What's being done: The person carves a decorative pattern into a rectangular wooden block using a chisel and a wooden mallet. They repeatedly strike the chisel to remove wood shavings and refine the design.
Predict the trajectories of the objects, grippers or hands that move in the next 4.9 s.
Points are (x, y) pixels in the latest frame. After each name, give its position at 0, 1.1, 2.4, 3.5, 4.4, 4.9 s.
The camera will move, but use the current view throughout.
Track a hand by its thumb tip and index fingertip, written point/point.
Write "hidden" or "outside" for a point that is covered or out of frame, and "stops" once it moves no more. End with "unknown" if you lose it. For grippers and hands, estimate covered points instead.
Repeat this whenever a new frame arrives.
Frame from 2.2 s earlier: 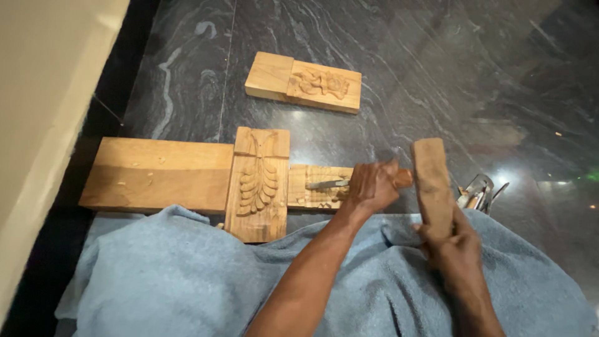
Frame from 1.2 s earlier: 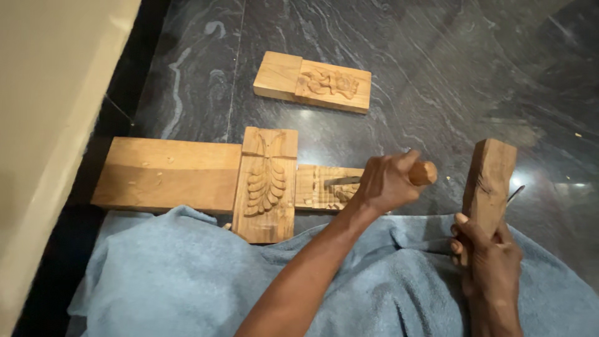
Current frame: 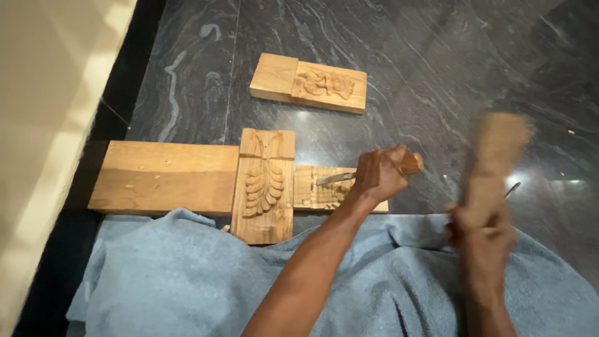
dark wooden mallet: (490, 178) (471, 182) (489, 177) (467, 174) (473, 177) (471, 177)
left hand: (402, 167)/(402, 157) (398, 170)/(402, 158) (411, 164)/(403, 156) (396, 162)/(402, 147) (418, 161)/(411, 155) (404, 153)/(401, 146)
right hand: (455, 206)/(471, 197) (433, 208)/(452, 195) (455, 201)/(466, 201) (442, 198)/(458, 191) (443, 199)/(454, 197) (448, 199)/(453, 196)

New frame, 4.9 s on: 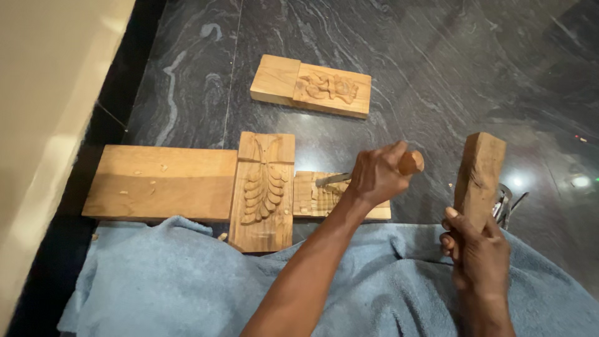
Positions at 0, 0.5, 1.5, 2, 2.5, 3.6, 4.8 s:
dark wooden mallet: (476, 190) (475, 191) (563, 200) (447, 167) (462, 169) (489, 175) (505, 169)
left hand: (407, 163)/(403, 155) (415, 175)/(412, 166) (400, 164)/(405, 146) (403, 165)/(407, 151) (400, 165)/(405, 152) (402, 157)/(401, 144) (400, 161)/(405, 153)
right hand: (451, 212)/(457, 209) (451, 214)/(457, 208) (488, 199)/(518, 195) (430, 203)/(459, 178) (435, 202)/(439, 203) (451, 188)/(459, 191) (440, 196)/(469, 186)

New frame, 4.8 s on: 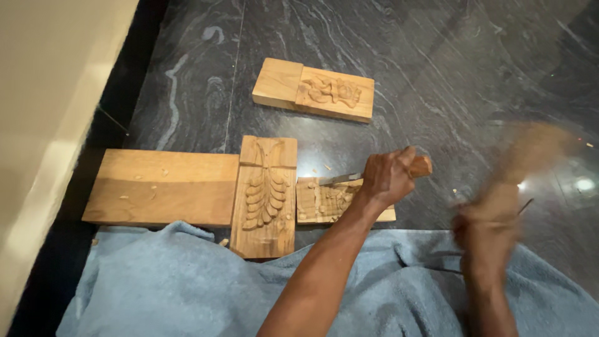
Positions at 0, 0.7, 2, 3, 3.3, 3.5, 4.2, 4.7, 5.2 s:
wooden-handled chisel: (378, 173) (349, 157) (372, 163) (371, 166) (372, 170) (309, 147) (209, 164) (215, 160) (213, 162)
dark wooden mallet: (510, 175) (490, 174) (446, 155) (442, 168) (447, 161) (418, 165) (466, 190) (455, 211) (455, 211)
small partly carved wooden block: (343, 199) (343, 199) (343, 199) (343, 199) (343, 199) (343, 199) (343, 199) (343, 199) (354, 208)
left hand: (403, 166)/(409, 158) (385, 148)/(376, 152) (401, 156)/(406, 145) (394, 162)/(398, 154) (398, 162)/(399, 150) (341, 140)/(334, 130) (235, 140)/(224, 137) stops
right hand: (444, 202)/(474, 192) (445, 196)/(466, 195) (431, 195)/(459, 169) (431, 207)/(444, 188) (424, 199)/(442, 185) (395, 195)/(423, 186) (433, 204)/(455, 211) (302, 237)/(307, 235) (350, 206)/(344, 158)

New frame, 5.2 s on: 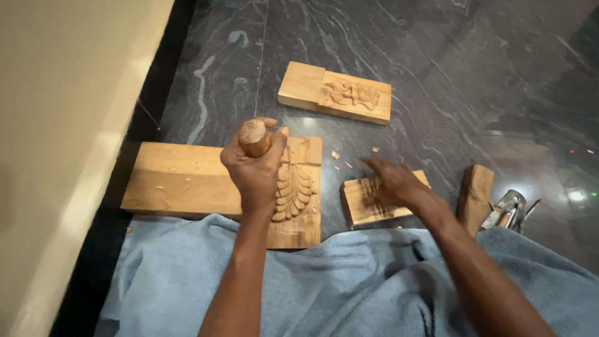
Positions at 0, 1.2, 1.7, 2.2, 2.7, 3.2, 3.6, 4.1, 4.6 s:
wooden-handled chisel: (259, 150) (353, 138) (359, 150) (361, 146) (358, 150) (347, 136) (357, 139) (362, 138) (364, 144)
dark wooden mallet: (475, 200) (472, 202) (490, 185) (575, 147) (455, 100) (473, 151) (513, 156) outside outside
small partly carved wooden block: (386, 198) (373, 203) stops
left hand: (283, 131)/(275, 128) (377, 130)/(376, 127) (379, 151)/(381, 149) (386, 142)/(383, 137) (382, 150)/(381, 144) (372, 126)/(372, 125) (388, 131)/(378, 135) (388, 132)/(382, 135) (388, 140)/(382, 139)
right hand: (370, 201)/(364, 156) (457, 216)/(448, 217) (479, 188)/(474, 202) (524, 176)/(535, 165) (445, 139)/(460, 108) (439, 190)/(466, 171) (460, 190)/(488, 185) (528, 168)/(549, 164) (525, 111)/(541, 110)

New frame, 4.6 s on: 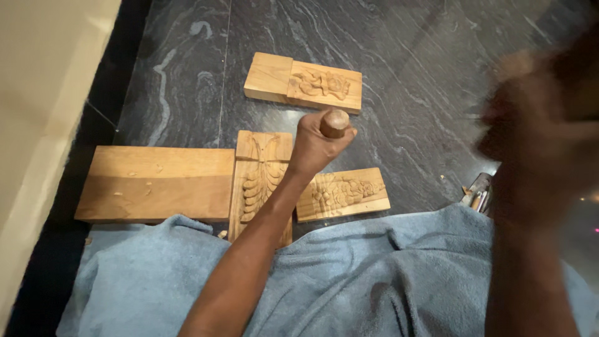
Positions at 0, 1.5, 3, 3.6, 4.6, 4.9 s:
wooden-handled chisel: (329, 137) (330, 141) (328, 144) (333, 150) (331, 151) (333, 158)
dark wooden mallet: (566, 80) (567, 128) (435, 117) (584, 157) (583, 184) (371, 142)
left hand: (353, 131)/(347, 131) (355, 135)/(350, 136) (352, 138)/(347, 135) (355, 145)/(349, 144) (354, 143)/(347, 145) (356, 155)/(350, 150)
right hand: (474, 97)/(491, 95) (483, 170)/(529, 165) (411, 176)/(457, 140) (478, 177)/(500, 171) (501, 184)/(514, 192) (402, 178)/(428, 128)

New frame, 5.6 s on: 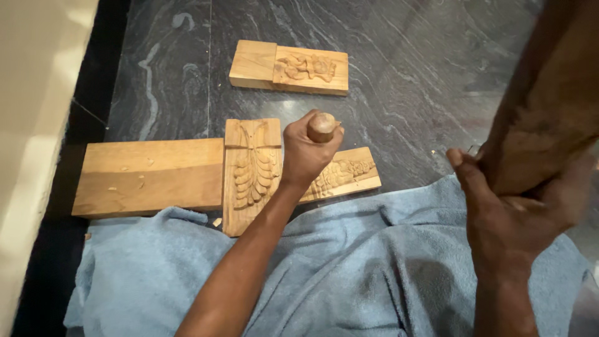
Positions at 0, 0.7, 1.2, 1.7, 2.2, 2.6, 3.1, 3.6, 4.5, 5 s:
wooden-handled chisel: (319, 138) (319, 137) (326, 152) (325, 150) (320, 147) (324, 156) (320, 153) (311, 154) (383, 179) (368, 182)
dark wooden mallet: (543, 108) (523, 102) (376, 129) (588, 163) (480, 110) (508, 112) (513, 108) (423, 123) (520, 176) (437, 176)
left hand: (342, 128)/(334, 129) (341, 127)/(336, 128) (346, 142)/(343, 139) (348, 141)/(339, 146) (342, 139)/(337, 141) (346, 148)/(339, 149) (344, 142)/(337, 146) (335, 138)/(332, 139) (405, 176)/(394, 175) (402, 171)/(391, 168)
right hand: (459, 158)/(527, 134) (446, 159)/(511, 137) (385, 175)/(417, 124) (501, 174)/(518, 180) (430, 176)/(495, 149) (435, 181)/(490, 161) (442, 171)/(517, 149) (403, 181)/(453, 139) (472, 199)/(483, 201) (427, 217)/(463, 179)

